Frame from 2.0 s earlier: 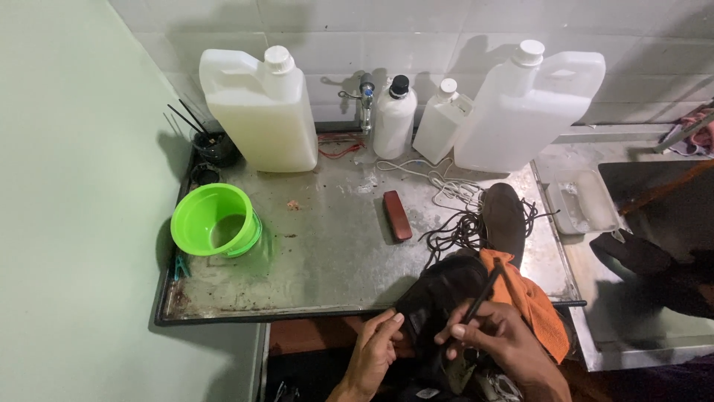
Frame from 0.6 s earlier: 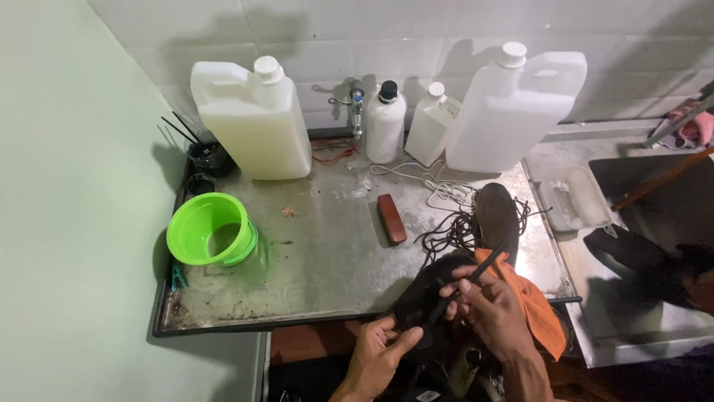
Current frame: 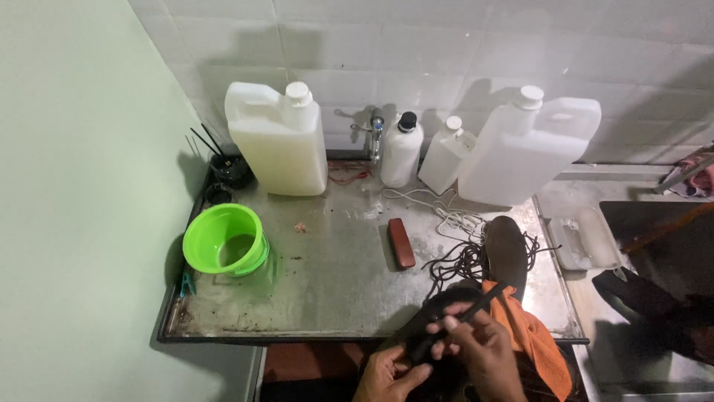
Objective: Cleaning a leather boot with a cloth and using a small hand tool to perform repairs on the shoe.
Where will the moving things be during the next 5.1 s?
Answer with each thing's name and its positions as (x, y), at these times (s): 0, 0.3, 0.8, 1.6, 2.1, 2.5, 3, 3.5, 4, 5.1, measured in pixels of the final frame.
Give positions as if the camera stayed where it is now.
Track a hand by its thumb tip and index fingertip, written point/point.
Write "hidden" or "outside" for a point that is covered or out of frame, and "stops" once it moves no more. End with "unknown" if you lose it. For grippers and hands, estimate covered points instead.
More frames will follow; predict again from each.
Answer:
thin black brush tool: (460, 318) (465, 318) (488, 327) (499, 319) (490, 314) (470, 319) (474, 310) (491, 312) (495, 320) (466, 324)
left hand: (429, 363)/(433, 346) (428, 361)/(433, 339) (422, 356)/(424, 338) (416, 354)/(421, 330) (410, 351)/(413, 328) (409, 348)/(411, 323) (413, 356)/(423, 347) (415, 362)/(426, 347) (416, 361)/(427, 351) (418, 364)/(428, 356)
right hand: (455, 311)/(454, 310) (458, 312)/(457, 308) (484, 321)/(481, 317) (488, 318)/(486, 315) (479, 314)/(477, 310) (464, 314)/(460, 308) (471, 304)/(471, 301) (483, 308)/(481, 304) (486, 316)/(483, 311) (456, 320)/(458, 316)

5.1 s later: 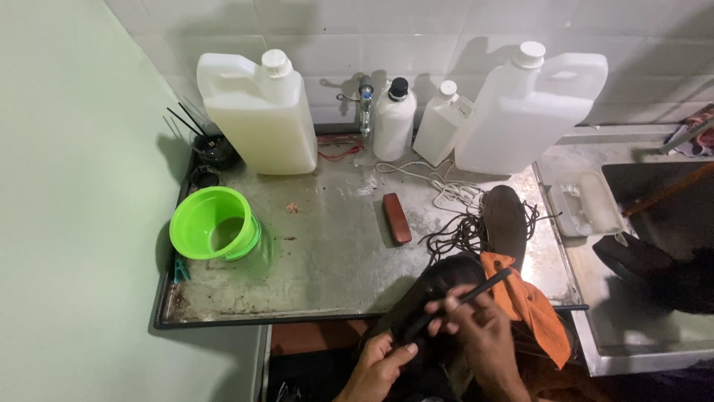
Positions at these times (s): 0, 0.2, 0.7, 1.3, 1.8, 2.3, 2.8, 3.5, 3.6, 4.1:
thin black brush tool: (462, 299) (465, 297) (473, 291) (478, 298) (480, 308) (465, 310) (438, 297) (438, 293) stops
right hand: (452, 296)/(453, 292) (459, 293)/(460, 289) (464, 294)/(461, 291) (466, 305)/(458, 297) (467, 312)/(465, 306) (459, 311)/(454, 303) (436, 280)/(424, 283) stops

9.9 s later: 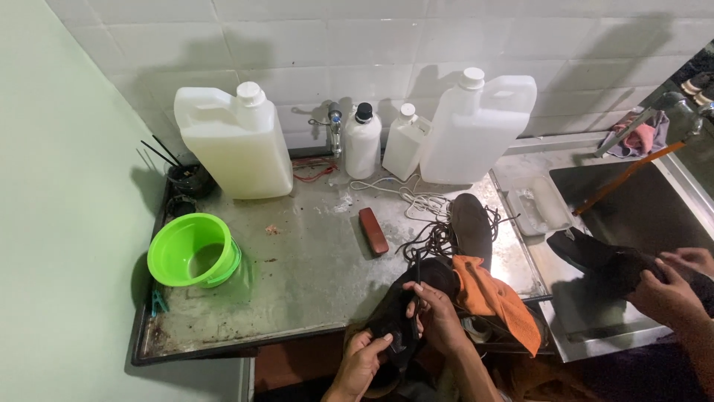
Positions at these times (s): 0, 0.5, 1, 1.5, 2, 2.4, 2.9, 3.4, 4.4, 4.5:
thin black brush tool: (417, 295) (419, 295) (419, 294) (419, 294) (419, 292) (419, 293) (419, 293) (426, 304) (433, 287) (429, 285)
left hand: (392, 333)/(395, 338) (392, 332)/(400, 330) (392, 332)/(398, 329) (393, 333)/(401, 326) (393, 331)/(400, 329) (392, 331)/(399, 326) (393, 331)/(399, 329) (396, 335)/(399, 330) (397, 330)/(407, 315) (396, 330)/(405, 317)
right hand: (414, 284)/(401, 288) (418, 284)/(403, 287) (417, 284)/(403, 288) (417, 284)/(403, 288) (418, 284)/(404, 287) (418, 284)/(404, 287) (417, 284)/(404, 287) (425, 290)/(426, 292) (432, 276)/(432, 280) (425, 280)/(426, 280)

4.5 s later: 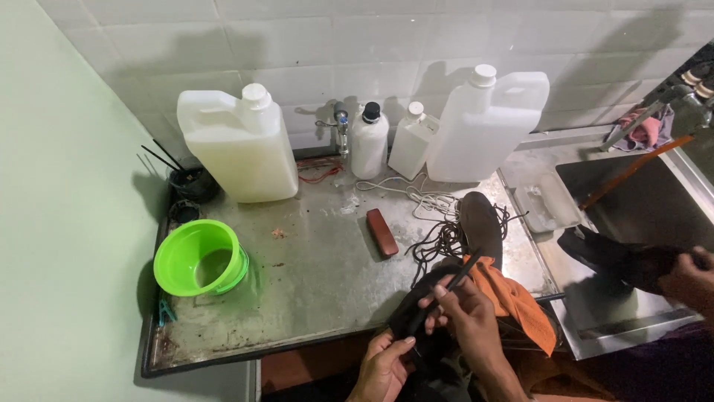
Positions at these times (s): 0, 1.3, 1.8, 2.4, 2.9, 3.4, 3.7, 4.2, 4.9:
black leather boot: (421, 322) (433, 297) (441, 283) (429, 294) (436, 305) (445, 316) (446, 312) stops
thin black brush tool: (446, 290) (491, 269) (493, 270) (468, 285) (460, 297) (474, 292) (507, 285) (485, 294) (466, 295)
left hand: (414, 336)/(421, 323) (436, 311)/(440, 293) (443, 306)/(440, 293) (422, 334)/(418, 325) (441, 345)/(442, 323) (447, 348)/(444, 319) (441, 346)/(438, 325) (445, 351)/(446, 331) (441, 344)/(443, 339)
right hand: (443, 285)/(443, 285) (484, 266)/(483, 267) (488, 268)/(481, 267) (461, 285)/(455, 286) (454, 300)/(453, 303) (466, 293)/(465, 296) (495, 287)/(495, 291) (472, 297)/(471, 298) (457, 299)/(455, 301)

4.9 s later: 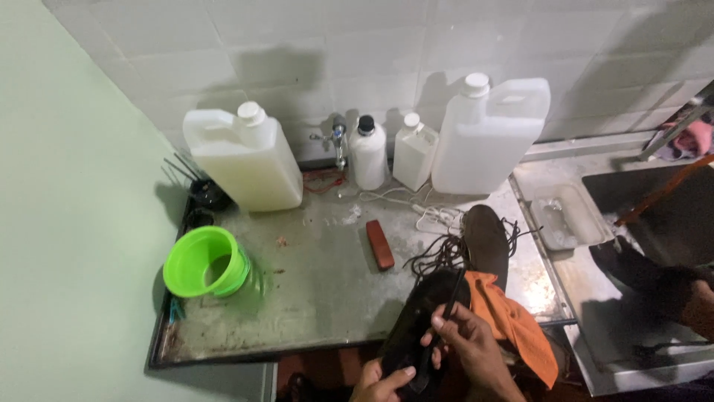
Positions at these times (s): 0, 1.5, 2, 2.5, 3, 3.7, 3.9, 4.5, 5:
thin black brush tool: (445, 316) (453, 269) (446, 267) (430, 274) (434, 272) (450, 308) (447, 305) (460, 312) (453, 311)
left hand: (412, 365)/(419, 360) (417, 327)/(422, 327) (413, 331)/(434, 329) (407, 336)/(410, 325) (406, 338)/(410, 320) (407, 357)/(412, 328) stops
right hand: (434, 319)/(434, 321) (438, 273)/(439, 280) (431, 271)/(432, 279) (415, 280)/(415, 281) (421, 280)/(419, 282) (430, 309)/(436, 313) (428, 305)/(433, 311) (444, 311)/(446, 314) (436, 312)/(441, 315)

